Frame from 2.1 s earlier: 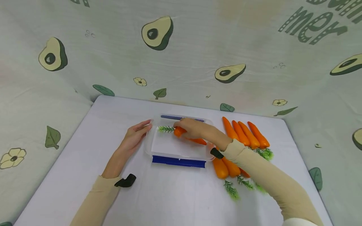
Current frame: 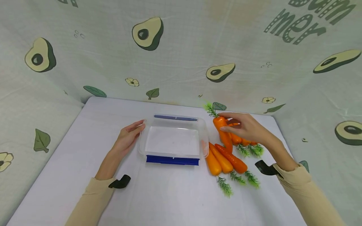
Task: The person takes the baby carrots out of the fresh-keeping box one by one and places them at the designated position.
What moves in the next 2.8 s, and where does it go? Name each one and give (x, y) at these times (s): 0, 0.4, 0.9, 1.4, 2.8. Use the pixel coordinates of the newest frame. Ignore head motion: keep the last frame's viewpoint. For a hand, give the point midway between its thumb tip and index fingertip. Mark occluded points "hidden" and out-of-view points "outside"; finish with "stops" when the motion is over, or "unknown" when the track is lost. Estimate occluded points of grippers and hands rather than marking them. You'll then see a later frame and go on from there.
orange toy carrot with green leaves: (223, 132) (234, 139) (246, 149) (248, 159) (248, 164)
right hand: (222, 124) (234, 131) (245, 142) (245, 153) (245, 154)

